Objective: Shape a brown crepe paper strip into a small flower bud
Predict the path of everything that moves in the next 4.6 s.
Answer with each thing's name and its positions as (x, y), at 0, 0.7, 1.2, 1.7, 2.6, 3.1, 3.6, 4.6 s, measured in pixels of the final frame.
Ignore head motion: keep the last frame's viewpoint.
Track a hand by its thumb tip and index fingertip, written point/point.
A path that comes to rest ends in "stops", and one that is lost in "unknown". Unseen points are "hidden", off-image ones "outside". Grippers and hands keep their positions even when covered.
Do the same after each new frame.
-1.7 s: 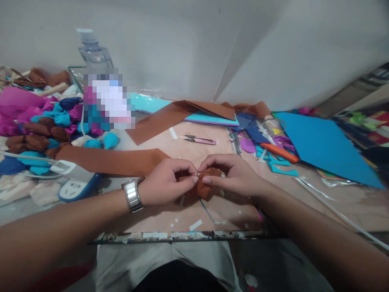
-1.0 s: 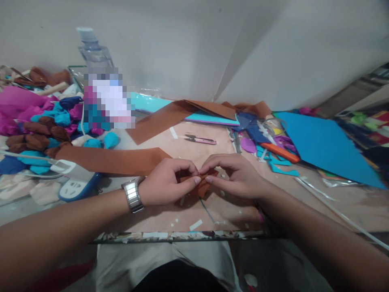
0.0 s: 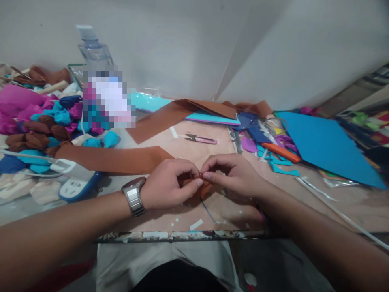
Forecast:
brown crepe paper strip: (205, 187) (205, 188) (204, 180) (203, 178) (204, 183) (204, 184) (202, 186) (200, 180)
left hand: (200, 182)/(198, 184) (199, 180)/(198, 183) (202, 172)/(200, 177) (198, 170)/(196, 176) (200, 180)/(197, 185) (199, 180)/(192, 192) (199, 181)/(191, 190) (192, 175)/(190, 182)

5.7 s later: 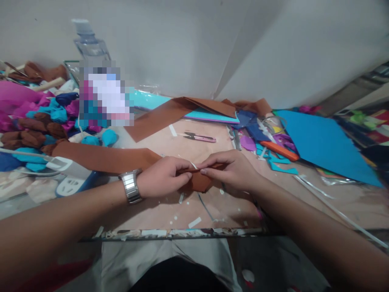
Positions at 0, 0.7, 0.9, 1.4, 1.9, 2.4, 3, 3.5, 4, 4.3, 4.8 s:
left hand: (187, 176)/(197, 179) (198, 175)/(189, 185) (196, 175)/(186, 185) (187, 164)/(180, 174) (193, 175)/(184, 182) (185, 174)/(195, 180) (199, 167)/(193, 182) (199, 172)/(191, 181) (198, 173)/(188, 182) stops
right hand: (202, 170)/(198, 170) (199, 174)/(197, 173) (199, 175)/(198, 175) (205, 164)/(206, 164) (201, 170)/(199, 169) stops

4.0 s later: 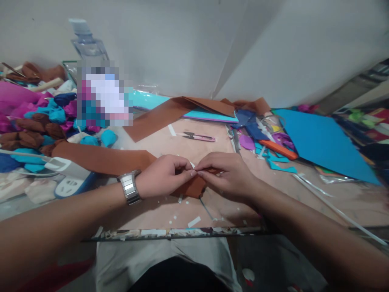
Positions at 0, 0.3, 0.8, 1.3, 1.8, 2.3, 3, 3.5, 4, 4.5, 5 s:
brown crepe paper strip: (194, 186) (194, 186) (192, 186) (193, 185) (191, 184) (192, 182) (195, 182) (197, 182) (198, 178) stops
left hand: (197, 173)/(188, 181) (196, 172)/(188, 180) (194, 172)/(189, 179) (193, 171)/(188, 175) (197, 172)/(188, 176) (195, 171)/(190, 176) (197, 172)/(194, 173) (197, 172)/(192, 176) (195, 172)/(190, 177) (194, 171)/(187, 177) (194, 172)/(184, 179)

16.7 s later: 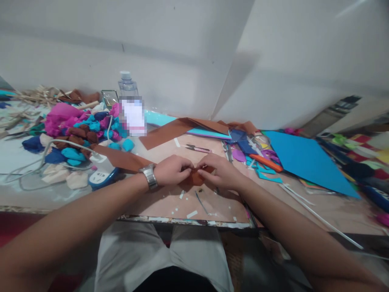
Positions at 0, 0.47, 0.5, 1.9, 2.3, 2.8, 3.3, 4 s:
left hand: (190, 171)/(192, 176) (184, 170)/(190, 175) (184, 170)/(190, 175) (187, 173)/(192, 178) (196, 170)/(190, 178) (197, 173)/(193, 176) (195, 170)/(189, 178) (189, 168)/(189, 170)

